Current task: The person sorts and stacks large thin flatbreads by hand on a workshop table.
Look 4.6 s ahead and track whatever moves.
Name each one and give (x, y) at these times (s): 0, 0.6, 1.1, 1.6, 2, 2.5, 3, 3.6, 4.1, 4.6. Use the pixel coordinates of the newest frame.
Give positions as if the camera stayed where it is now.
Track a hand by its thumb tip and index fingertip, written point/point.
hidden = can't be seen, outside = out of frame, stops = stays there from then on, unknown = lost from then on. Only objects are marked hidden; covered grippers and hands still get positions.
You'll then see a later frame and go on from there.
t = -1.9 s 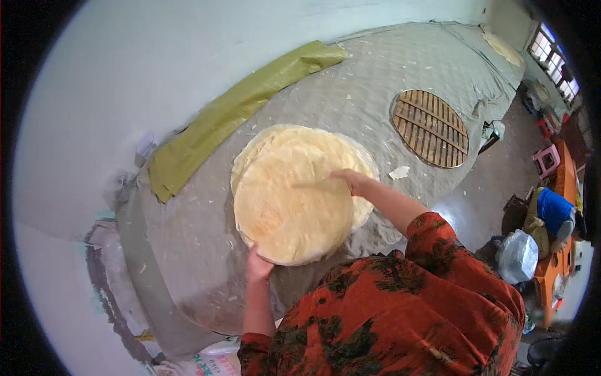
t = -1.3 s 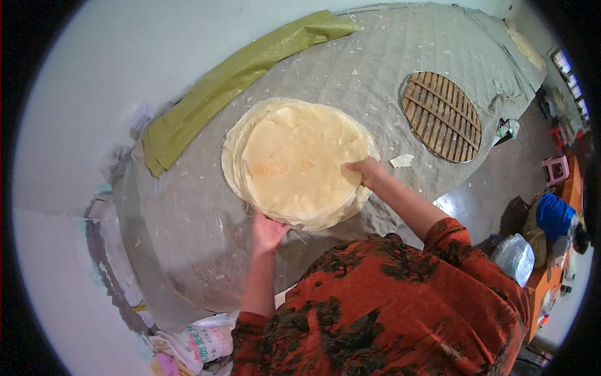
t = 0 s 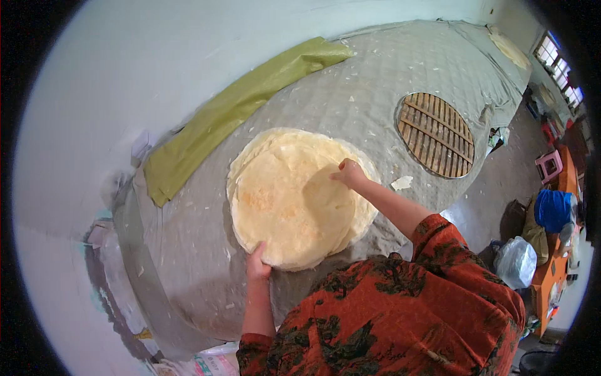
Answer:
stack of large thin flatbreads: (293, 203) (294, 204) (284, 202) (269, 163) (301, 190) (301, 189) (305, 185) (305, 180) (310, 186) (342, 188)
left hand: (262, 243)/(261, 235) (260, 245)/(261, 238) (245, 225)/(247, 222) (226, 237)/(247, 216) (270, 223)/(273, 218) (257, 218)/(268, 209) (270, 219)/(276, 212) (269, 210)/(268, 206) (250, 218)/(258, 214) (265, 208)/(264, 196)
right hand: (331, 178)/(341, 168) (334, 183)/(343, 160) (319, 223)/(309, 216) (306, 98)/(301, 89) (349, 158)/(358, 144) (325, 244)/(310, 213) (323, 241)/(311, 212) (365, 196)/(356, 209) (349, 172)/(344, 176) (380, 203)/(383, 194)

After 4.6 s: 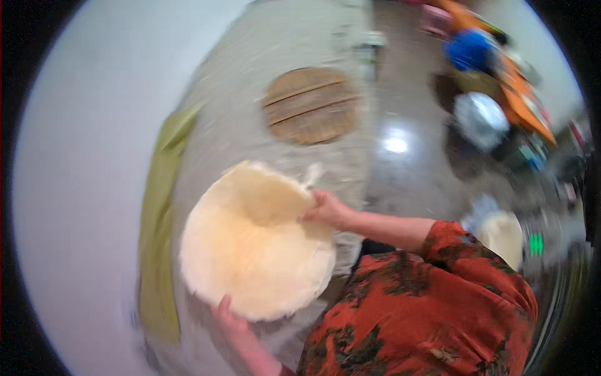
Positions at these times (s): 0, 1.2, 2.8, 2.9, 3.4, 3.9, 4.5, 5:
stack of large thin flatbreads: (257, 243) (516, 251) (506, 244) (500, 242) (491, 248) (505, 237) hidden hidden
small torn flatbread scrap: (313, 174) (313, 174) (313, 174) (313, 174) (313, 174) (313, 174) (306, 163) (412, 291)
left hand: (229, 302)/(223, 292) (485, 246)/(484, 238) (497, 239)/(500, 222) (494, 239)/(498, 221) (476, 242)/(474, 225) (309, 316)/(309, 311) (306, 314)/(303, 312) (280, 309)/(279, 307)
right hand: (301, 218)/(298, 206) (510, 272)/(511, 268) (502, 258)/(513, 256) (497, 258)/(509, 255) (502, 255)/(510, 252) (477, 222)/(477, 218) (315, 170)/(304, 163) (417, 335)/(403, 342)

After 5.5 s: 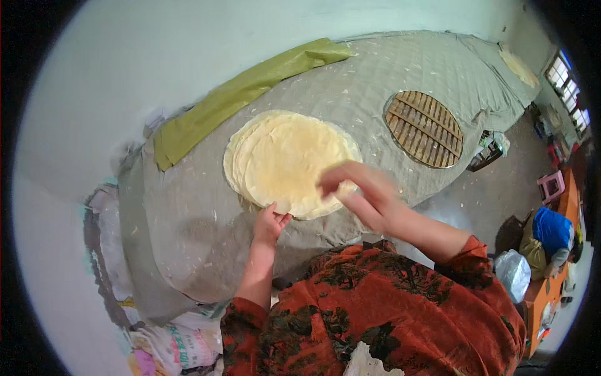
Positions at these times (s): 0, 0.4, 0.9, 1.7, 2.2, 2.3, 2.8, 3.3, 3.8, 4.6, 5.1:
stack of large thin flatbreads: (292, 164) (295, 161) (303, 160) (287, 157) (289, 155) (288, 155) (287, 148) stops
left hand: (273, 205)/(277, 202) (275, 197)/(280, 200) (283, 203)/(282, 205) (267, 197)/(269, 196) (273, 200)/(273, 196) (273, 198)/(274, 193) (268, 190)/(266, 181) (263, 202)/(259, 199) (263, 195)/(259, 193) (259, 187)/(256, 185) (259, 181)/(269, 175)
right hand: (334, 212)/(327, 200) (316, 166)/(313, 162) (326, 192)/(317, 186) (321, 139)/(324, 138) (306, 177)/(298, 172) (305, 181)/(299, 176) (307, 156)/(308, 153) (302, 174)/(296, 171) (304, 170)/(302, 166) (307, 163)/(307, 159) (304, 166)/(302, 161)

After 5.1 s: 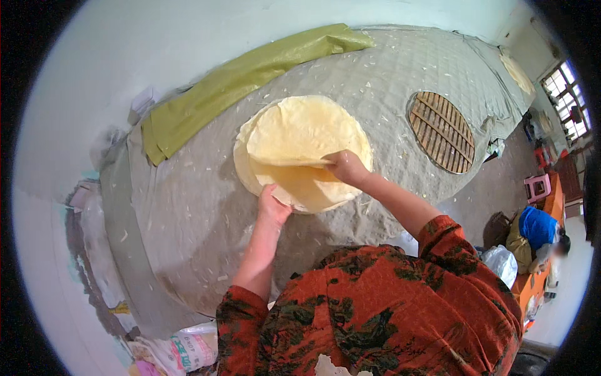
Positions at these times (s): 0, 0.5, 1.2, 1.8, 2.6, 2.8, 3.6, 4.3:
stack of large thin flatbreads: (305, 144) (304, 153) (299, 139) (304, 142) (299, 138) (281, 94) (296, 137) (292, 144)
left hand: (276, 182)/(286, 175) (273, 186)/(286, 176) (280, 199)/(276, 199) (267, 181)/(263, 175) (257, 186)/(271, 183) (257, 196)/(262, 196) (258, 177)/(255, 172) (268, 185)/(266, 174)
right hand: (329, 167)/(326, 161) (326, 196)/(320, 186) (322, 169)/(317, 168) (328, 171)/(320, 166) (322, 135)/(318, 135) (320, 106)/(311, 105) (321, 136)/(318, 136) (298, 188)/(295, 181)

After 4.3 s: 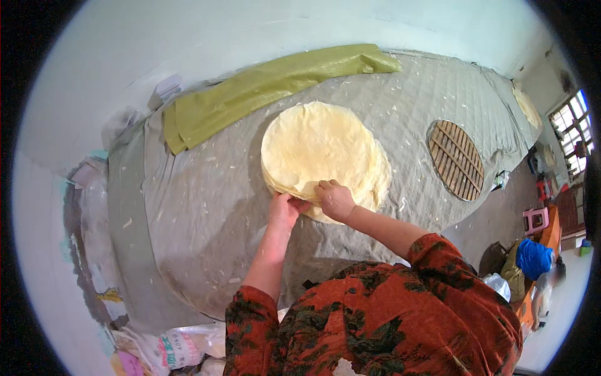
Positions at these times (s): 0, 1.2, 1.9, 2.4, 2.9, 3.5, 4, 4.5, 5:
stack of large thin flatbreads: (321, 155) (321, 154) (341, 113) (339, 154) (338, 161) (346, 91) (335, 155) (340, 153) (332, 170)
left hand: (292, 191)/(290, 180) (277, 182)/(287, 178) (297, 203)/(290, 202) (303, 198)/(295, 195) (307, 197)/(318, 191) (300, 201)/(292, 200) (299, 198)/(294, 196) (286, 183)/(308, 179) (302, 205)/(298, 195)
right hand: (322, 199)/(321, 191) (315, 197)/(319, 189) (356, 147)/(351, 146) (344, 188)/(345, 185) (334, 207)/(339, 195) (368, 129)/(357, 125) (339, 194)/(342, 189) (343, 197)/(343, 189) (374, 212)/(381, 202)

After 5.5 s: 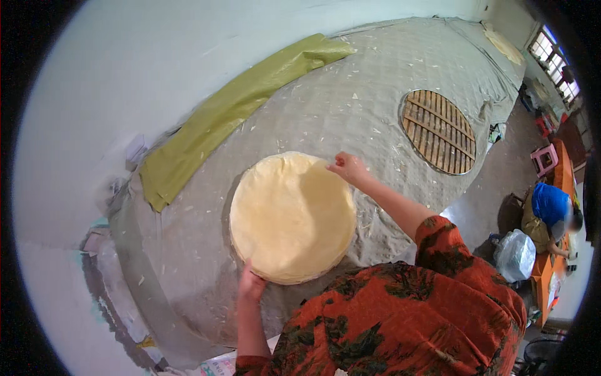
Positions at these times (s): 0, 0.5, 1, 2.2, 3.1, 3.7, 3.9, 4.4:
stack of large thin flatbreads: (292, 218) (291, 219) (282, 216) (301, 209) (427, 298) (455, 364) (457, 365) (447, 356)
left hand: (256, 260)/(257, 250) (267, 265)/(259, 257) (254, 248)/(256, 243) (265, 239)/(268, 231) (404, 276)/(402, 273) (463, 345)/(467, 335) (463, 347)/(466, 338) (451, 336)/(447, 335)
right hand: (328, 167)/(341, 165) (312, 184)/(324, 162) (336, 249)/(317, 233) (338, 181)/(342, 171) (440, 318)/(445, 312) outside outside outside

